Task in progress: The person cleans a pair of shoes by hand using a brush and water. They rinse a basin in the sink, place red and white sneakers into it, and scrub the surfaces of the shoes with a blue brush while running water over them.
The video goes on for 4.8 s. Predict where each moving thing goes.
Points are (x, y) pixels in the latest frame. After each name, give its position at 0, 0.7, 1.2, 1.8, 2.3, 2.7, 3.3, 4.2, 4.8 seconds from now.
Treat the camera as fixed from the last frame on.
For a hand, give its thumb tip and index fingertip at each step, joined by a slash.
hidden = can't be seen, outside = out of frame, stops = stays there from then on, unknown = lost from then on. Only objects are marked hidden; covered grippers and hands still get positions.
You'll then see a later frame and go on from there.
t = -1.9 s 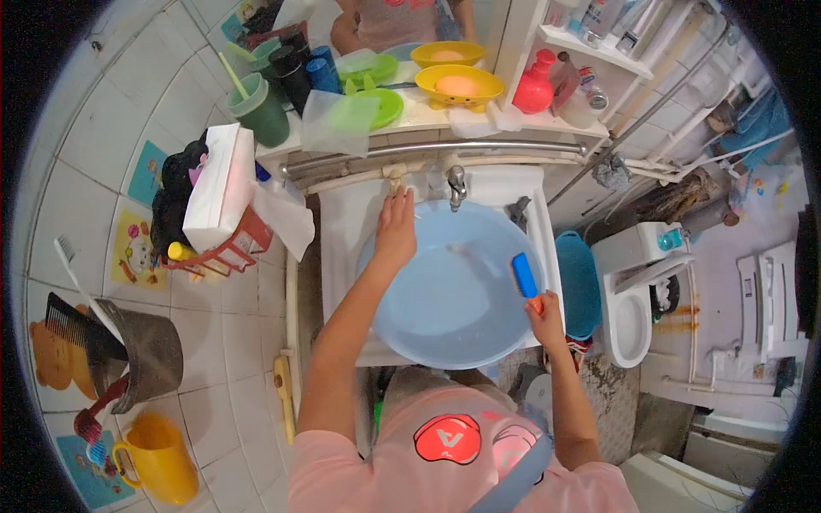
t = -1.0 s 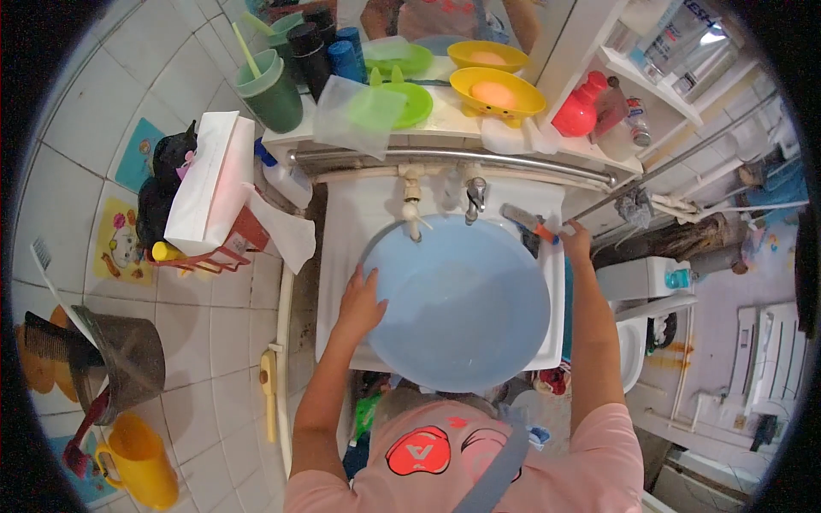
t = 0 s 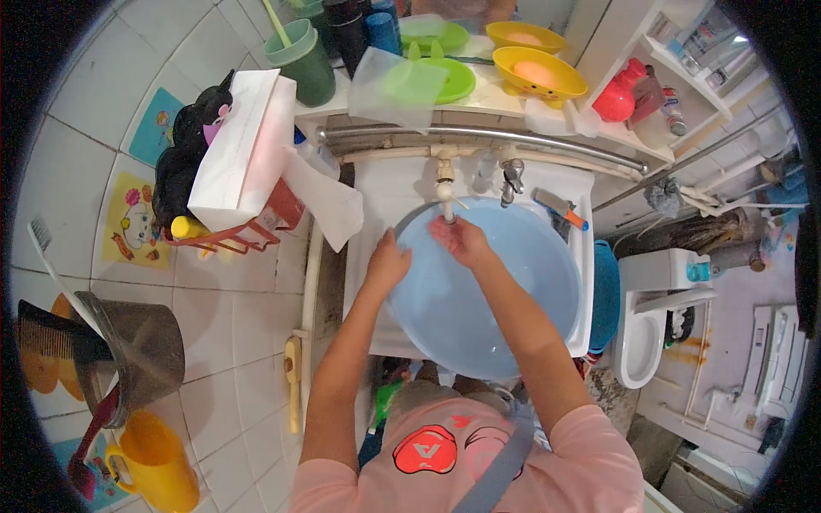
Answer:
light blue plastic basin: (485, 287) (492, 285) (486, 283) (542, 310) (581, 283) (590, 292) (592, 274) (582, 285) (493, 279)
left hand: (406, 250)/(393, 226) (416, 236)/(409, 211) (421, 255)/(415, 225) (476, 315)/(475, 297) (505, 262)/(500, 251) (506, 298)/(506, 285) (526, 309)/(526, 296) (512, 308)/(510, 303) (403, 281)/(396, 269)
right hand: (455, 214)/(440, 218) (486, 353)/(484, 347) (563, 302)/(573, 296) (620, 344)/(621, 338) (640, 352)/(641, 350) (658, 355)/(660, 351) (639, 345)/(640, 351) (621, 361)/(624, 368) (562, 334)/(570, 323)

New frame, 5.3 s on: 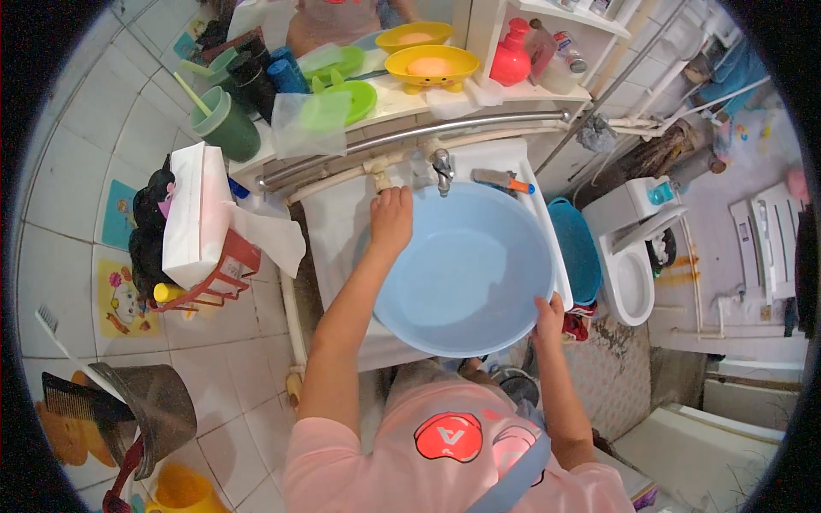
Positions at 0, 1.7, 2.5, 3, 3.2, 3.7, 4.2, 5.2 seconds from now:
light blue plastic basin: (462, 269) (471, 276) (519, 247) (566, 267) (538, 268) (515, 274) (496, 279) (506, 276)
left hand: (403, 210)/(407, 191) (392, 272)/(379, 256) (437, 265)/(430, 248) (473, 260)/(468, 257) (450, 262)/(446, 249) (494, 279)/(486, 256) (500, 286)/(500, 261) (419, 269)/(417, 261)
right hand: (537, 299)/(539, 287) (550, 304)/(545, 297) (577, 309)/(583, 294) (630, 311)/(633, 302) (613, 308)/(616, 295) (592, 314)/(593, 297) (572, 320)/(573, 304) (598, 272)/(593, 275)

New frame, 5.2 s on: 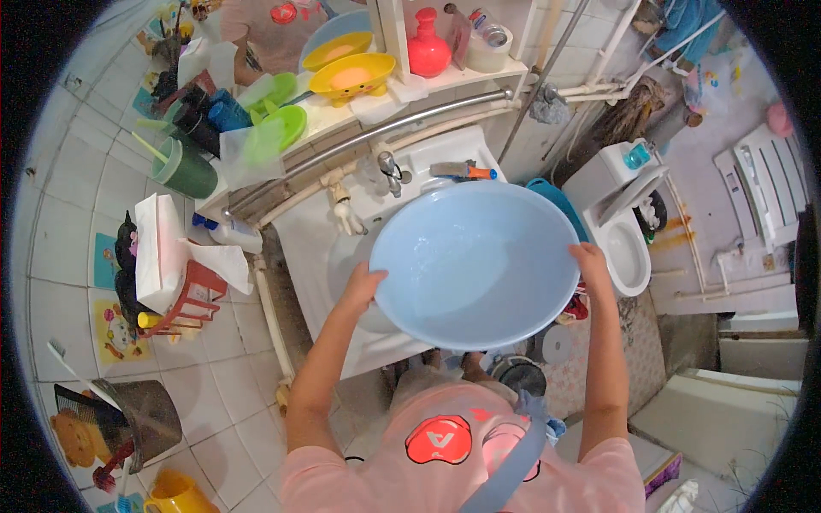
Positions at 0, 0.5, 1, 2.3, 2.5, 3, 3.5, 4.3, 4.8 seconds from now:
light blue plastic basin: (475, 265) (484, 249) (514, 240) (509, 192) (506, 196) (501, 191) (498, 186) (596, 221) (640, 262)
left hand: (388, 272)/(387, 264) (402, 262)/(396, 240) (427, 260)/(425, 247) (413, 182)/(412, 157) (408, 184)/(407, 164) (394, 190)/(395, 172) (386, 194)/(386, 178) (572, 162)/(581, 144) (614, 258)/(607, 247)
right hand: (573, 247)/(569, 250) (575, 272)/(573, 271) (604, 256)/(609, 255) (564, 263)/(567, 258) (552, 265)/(555, 261) (545, 259)/(546, 258) (543, 254)/(547, 252) (606, 291)/(604, 289) (635, 319)/(632, 319)

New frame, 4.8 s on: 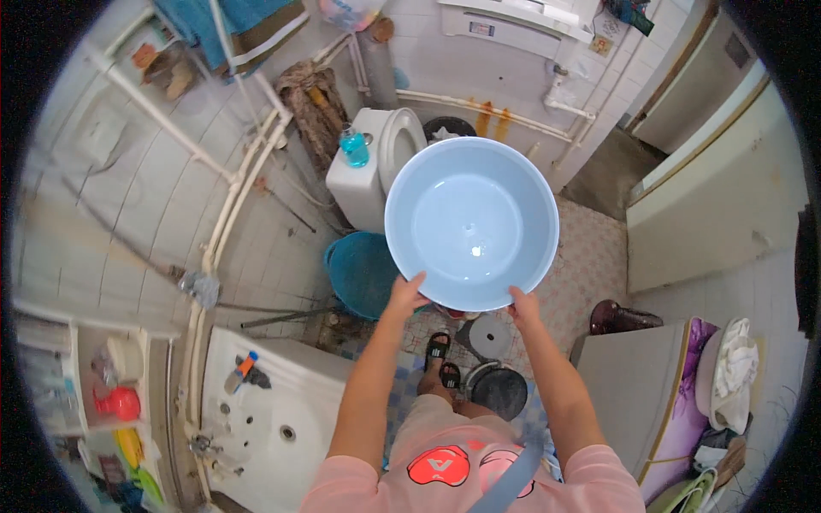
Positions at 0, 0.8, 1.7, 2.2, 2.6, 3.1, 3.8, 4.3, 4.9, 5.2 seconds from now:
peach plastic basin: hidden hidden (467, 285) (461, 285) (468, 286) (487, 284) (450, 328) (306, 451) (281, 475) (278, 474)
red sneaker with white stripes: hidden (457, 268) (457, 268) (447, 281) (454, 284) (482, 273) (438, 306) (294, 405) (258, 432) (261, 434)
red sneaker with white stripes: hidden (471, 290) (471, 290) (464, 290) (474, 287) (494, 294) (476, 355) (330, 471) (281, 474) (273, 470)
cream clog slipper: hidden hidden hidden (471, 315) (480, 315) (498, 321) (482, 291) (389, 436) (334, 446) (320, 449)
left hand: (427, 276)/(416, 267) (453, 249)/(445, 243) (447, 290)/(451, 297) (428, 307)/(429, 310) (438, 301)/(440, 302) (462, 299)/(460, 298) (421, 364)/(412, 350) (334, 474)/(329, 460) (297, 485)/(302, 478) (303, 478)/(312, 471)
right hand: (512, 290)/(512, 290) (496, 316)/(495, 317) (525, 418)/(527, 423) (485, 297)/(485, 303) (490, 293)/(491, 289) (516, 302)/(515, 299) (507, 316)/(507, 304) (381, 389)/(378, 376) (299, 412)/(302, 409) (286, 428)/(291, 418)

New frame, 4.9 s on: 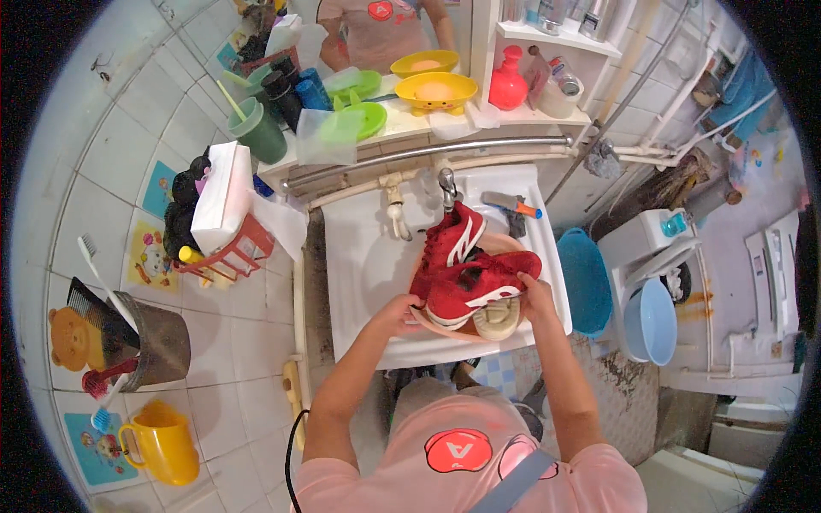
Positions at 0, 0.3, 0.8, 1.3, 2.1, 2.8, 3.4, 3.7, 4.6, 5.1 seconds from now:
peach plastic basin: (470, 285) (456, 280) (463, 271) (542, 245) (547, 274) (541, 307) (542, 299) (496, 311) (423, 323) (393, 287)
red sneaker with white stripes: (477, 285) (452, 272) (432, 260) (426, 264) (426, 264) (426, 264) (426, 264) (426, 264) hidden hidden
cream clog slipper: (470, 318) (437, 308) (440, 306) (448, 265) (459, 255) stops
cream clog slipper: (498, 318) (471, 305) (470, 310) (497, 244) stops
black and magenta socks: hidden hidden hidden (526, 265) (515, 292) (513, 275) (445, 256) (402, 263) (343, 249) (385, 281)
left hand: (421, 300)/(426, 301) (409, 299)/(414, 304) (436, 289)/(436, 262) (443, 288)/(433, 259) (506, 300)/(520, 278) (509, 271)/(513, 262) (425, 238)/(439, 236) (385, 241)/(396, 239) (341, 241)/(333, 228) (387, 279)/(382, 262)
right hand: (520, 273)/(516, 273) (498, 266)/(501, 266) (479, 283)/(483, 286) (554, 261)/(563, 266) (600, 300)/(608, 309) (586, 336)/(590, 335) (597, 318)/(596, 323) (561, 295)/(561, 298) (483, 292)/(486, 294) (449, 281)/(450, 276)

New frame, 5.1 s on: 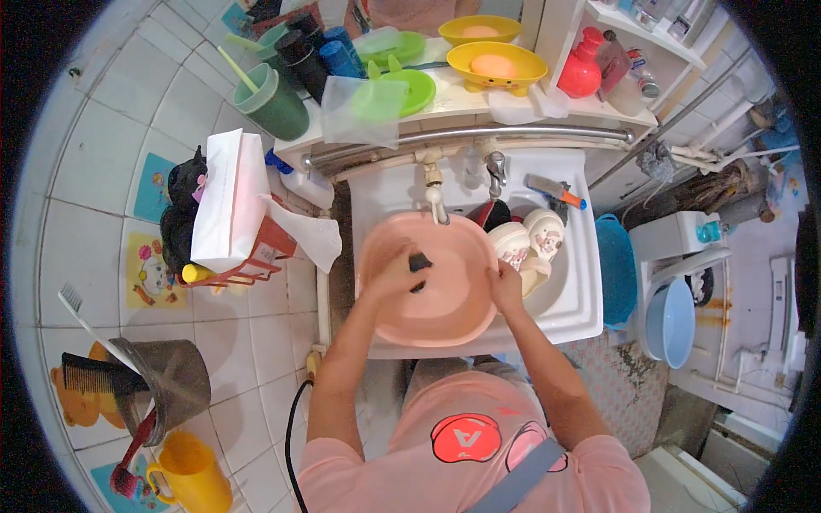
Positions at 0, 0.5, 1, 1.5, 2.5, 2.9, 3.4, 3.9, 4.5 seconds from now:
black and magenta socks: (418, 268) (429, 271) (429, 271) (438, 270) (431, 277) (428, 272) (427, 293) (441, 280) (430, 275)
left hand: (420, 265)/(415, 245) (435, 208)/(445, 189) (413, 224)/(412, 198) (422, 268)/(416, 247) (420, 260)/(430, 265) (413, 257)/(415, 260) (424, 275)/(419, 273) (427, 283)/(432, 283) (414, 260)/(411, 260)
right hand: (486, 271)/(487, 264) (488, 262)/(490, 262) (462, 281)/(466, 265) (457, 262)/(457, 242) (436, 275)/(435, 255) (448, 270)/(446, 250) (439, 289)/(437, 275) (457, 264)/(456, 241) (452, 266)/(447, 253)

